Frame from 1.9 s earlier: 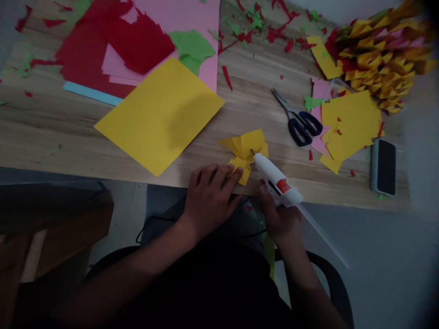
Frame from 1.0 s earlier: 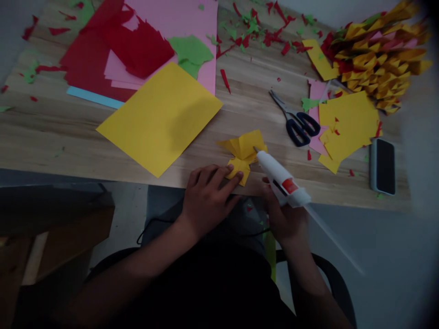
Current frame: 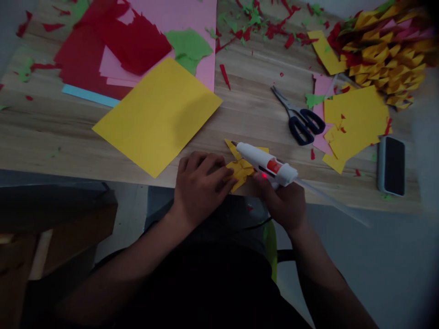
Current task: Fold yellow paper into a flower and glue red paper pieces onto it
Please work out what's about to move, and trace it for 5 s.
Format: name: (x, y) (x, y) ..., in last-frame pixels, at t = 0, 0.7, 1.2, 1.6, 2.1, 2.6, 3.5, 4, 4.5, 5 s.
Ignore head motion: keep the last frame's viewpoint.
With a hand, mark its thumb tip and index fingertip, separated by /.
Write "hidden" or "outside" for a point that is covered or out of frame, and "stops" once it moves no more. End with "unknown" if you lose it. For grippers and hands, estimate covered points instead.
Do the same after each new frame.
white hot glue gun: (268, 164) (261, 171) (271, 168) (259, 171) (282, 173) (306, 200) (315, 189) (269, 171) (266, 164) (259, 161)
folded yellow paper flower: (243, 166) (241, 167) (244, 165) (241, 168) (245, 164) (253, 166) (239, 181) (223, 182) (229, 182) (230, 182)
left hand: (234, 178)/(230, 174) (235, 178)/(230, 174) (234, 178)/(230, 173) (235, 178)/(230, 174) (230, 178)/(232, 173) (226, 187)/(235, 181) (225, 165)/(222, 148) (224, 150)/(224, 149) (219, 151)/(219, 149) (217, 150)/(220, 151)
right hand: (257, 175)/(254, 167) (250, 181)/(251, 175) (257, 177)/(257, 171) (249, 180)/(250, 174) (265, 181)/(265, 179) (284, 205)/(278, 204) (292, 200)/(285, 193) (261, 183)/(259, 178) (255, 176)/(262, 182) (249, 174)/(256, 182)

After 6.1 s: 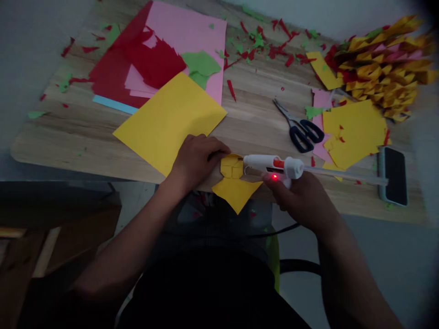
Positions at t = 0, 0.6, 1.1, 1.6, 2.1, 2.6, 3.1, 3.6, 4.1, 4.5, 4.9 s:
white hot glue gun: (274, 165) (299, 162) (298, 163) (295, 163) (296, 163) (296, 165) (294, 165) (281, 133) (274, 137) (282, 137) (263, 127)
folded yellow paper flower: (235, 184) (239, 184) (239, 183) (249, 185) (238, 169) (237, 159) (241, 158) (238, 157) (238, 164) (237, 163) (233, 158)
left hand: (225, 153)/(228, 155) (228, 166)/(226, 164) (226, 166)/(235, 164) (234, 164)/(231, 159) (238, 154)/(238, 143) (237, 142)/(237, 139) (236, 138)/(239, 134) (237, 142)/(240, 133) (230, 147)/(229, 138) (224, 151)/(224, 136) (228, 153)/(221, 142)
right hand: (263, 175)/(272, 192) (282, 168)/(280, 175) (280, 170)/(279, 182) (278, 172)/(276, 185) (280, 171)/(277, 183) (278, 172)/(276, 185) (276, 174)/(275, 182) (266, 140)/(259, 141) (260, 145)/(254, 146) (263, 149)/(255, 149) (247, 139)/(239, 146)

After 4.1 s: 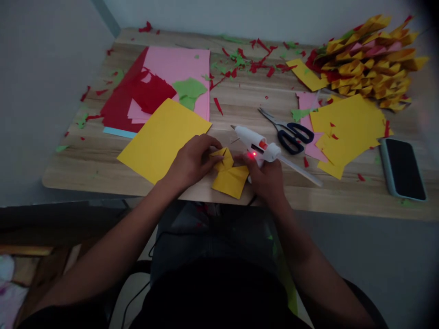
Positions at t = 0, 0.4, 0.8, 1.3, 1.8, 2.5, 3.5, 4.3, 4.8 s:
white hot glue gun: (258, 144) (262, 144) (244, 137) (245, 136) (271, 163) (249, 163) (252, 158) (240, 154) (246, 154)
folded yellow paper flower: (228, 173) (227, 172) (223, 167) (221, 163) (227, 175) stops
left hand: (219, 157)/(217, 150) (216, 162)/(215, 148) (219, 163)/(213, 153) (217, 160)/(213, 160) (219, 164)/(218, 155) stops
right hand: (244, 154)/(243, 154) (245, 157)/(242, 157) (230, 149)/(227, 155) (230, 148)/(227, 151) (257, 175)/(257, 182) (239, 174)/(242, 176) (242, 169)/(251, 179) (231, 166)/(235, 168) (236, 166)/(239, 167)

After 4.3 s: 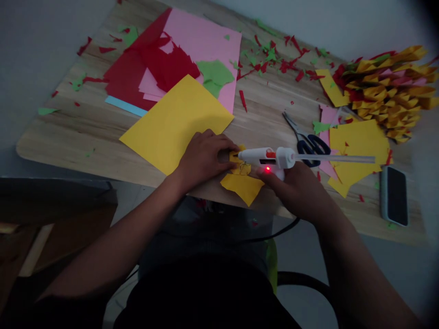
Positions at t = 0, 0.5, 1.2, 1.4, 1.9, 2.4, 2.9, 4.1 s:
white hot glue gun: (268, 158) (273, 159) (280, 162) (270, 161) (281, 163) (271, 164) (277, 164) (273, 162)
right hand: (258, 170)/(257, 172) (262, 170)/(260, 171) (270, 172)/(271, 179) (260, 173)/(260, 176) (269, 172)/(272, 182) (261, 175)/(263, 179) (266, 174)/(271, 184) (263, 172)/(263, 175)

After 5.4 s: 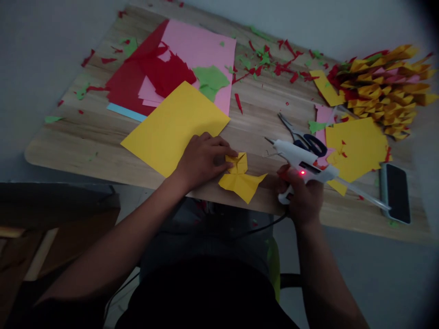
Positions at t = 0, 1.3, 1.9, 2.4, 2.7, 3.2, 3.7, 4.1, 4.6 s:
white hot glue gun: (304, 162) (300, 163) (313, 164) (326, 166) (298, 180) (269, 179) stops
folded yellow paper flower: (239, 176) (256, 167) (256, 164) (253, 172) (236, 184) (234, 188) stops
left hand: (233, 164)/(235, 157) (237, 161)/(241, 159) (238, 165)/(237, 158) (237, 170)/(237, 164) (233, 167)/(231, 170) stops
right hand: (287, 168)/(281, 174) (283, 169)/(277, 172) (295, 167)/(284, 170) (306, 171)/(292, 172) (286, 187)/(276, 191) (260, 191)/(254, 184) (258, 186)/(255, 183) (256, 184)/(252, 179) (258, 189)/(256, 186)

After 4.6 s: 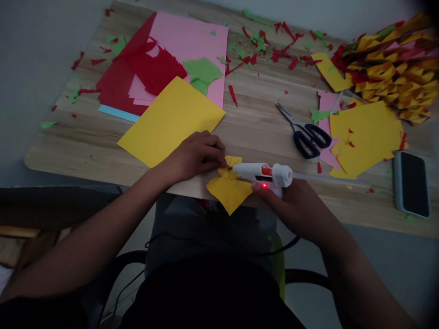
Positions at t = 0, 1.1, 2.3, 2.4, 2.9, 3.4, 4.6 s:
white hot glue gun: (263, 174) hidden (275, 181) (274, 179) (277, 180) (264, 171) (301, 180)
folded yellow paper flower: (230, 186) (240, 174) (242, 152) stops
left hand: (225, 165)/(223, 167) (224, 161)/(224, 161) (227, 160)/(229, 156) (226, 160)/(225, 158) (227, 157)/(224, 157) (228, 158)/(224, 158) (224, 161)/(222, 162)

